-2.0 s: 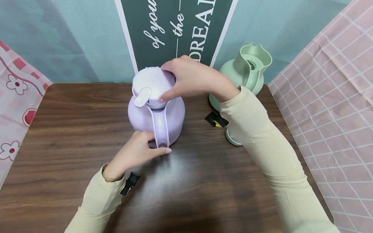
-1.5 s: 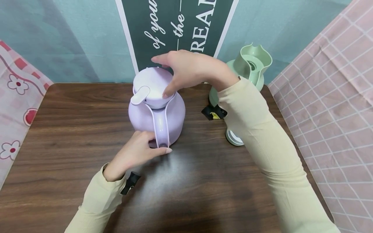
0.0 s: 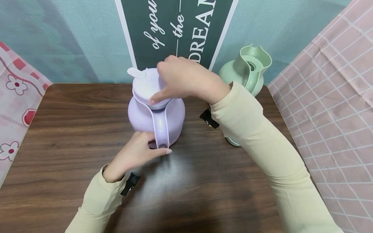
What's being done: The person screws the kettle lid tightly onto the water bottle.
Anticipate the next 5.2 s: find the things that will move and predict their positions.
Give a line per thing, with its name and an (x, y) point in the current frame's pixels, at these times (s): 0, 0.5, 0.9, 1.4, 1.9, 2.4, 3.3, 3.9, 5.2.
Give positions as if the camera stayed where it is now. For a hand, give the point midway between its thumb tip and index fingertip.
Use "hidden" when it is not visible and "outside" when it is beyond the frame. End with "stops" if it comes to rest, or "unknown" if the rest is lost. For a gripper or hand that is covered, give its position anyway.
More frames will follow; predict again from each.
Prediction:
right hand: (161, 90) (162, 84) (160, 91) (167, 89) (164, 89) (165, 84) (171, 82) (157, 85) (164, 89)

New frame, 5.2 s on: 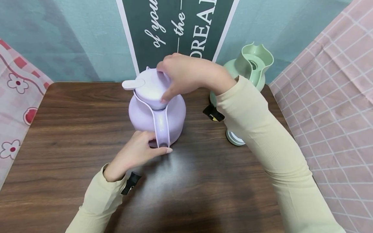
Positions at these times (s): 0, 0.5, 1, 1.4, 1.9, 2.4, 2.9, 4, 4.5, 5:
right hand: (164, 88) (169, 86) (163, 88) (166, 89) (162, 87) (163, 89) (165, 85) (167, 85) (174, 88) (177, 91)

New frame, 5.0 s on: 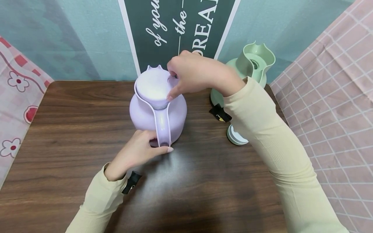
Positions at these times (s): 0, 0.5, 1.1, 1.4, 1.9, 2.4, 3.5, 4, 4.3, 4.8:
right hand: (179, 90) (181, 89) (177, 91) (172, 91) (174, 94) (170, 94) (183, 90) (176, 84) stops

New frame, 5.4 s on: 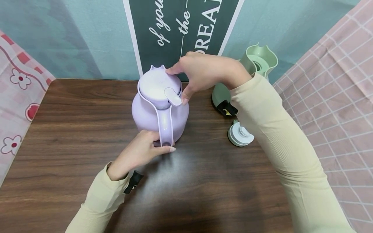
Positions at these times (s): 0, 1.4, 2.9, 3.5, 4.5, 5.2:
left hand: (174, 150) (170, 149) (170, 148) (167, 150) stops

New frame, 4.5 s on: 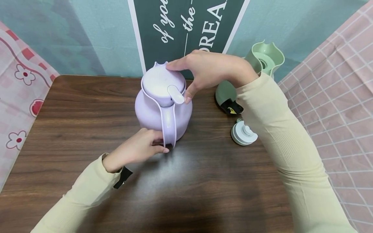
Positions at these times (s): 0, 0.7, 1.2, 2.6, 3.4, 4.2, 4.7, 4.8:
right hand: (179, 83) (178, 86) (177, 89) (179, 95) (181, 96) (183, 95) (184, 97) (184, 98)

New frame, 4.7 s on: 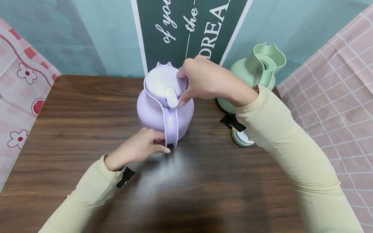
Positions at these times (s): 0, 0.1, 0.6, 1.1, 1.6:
right hand: (187, 97) (187, 98) (188, 99) (185, 93) (173, 81)

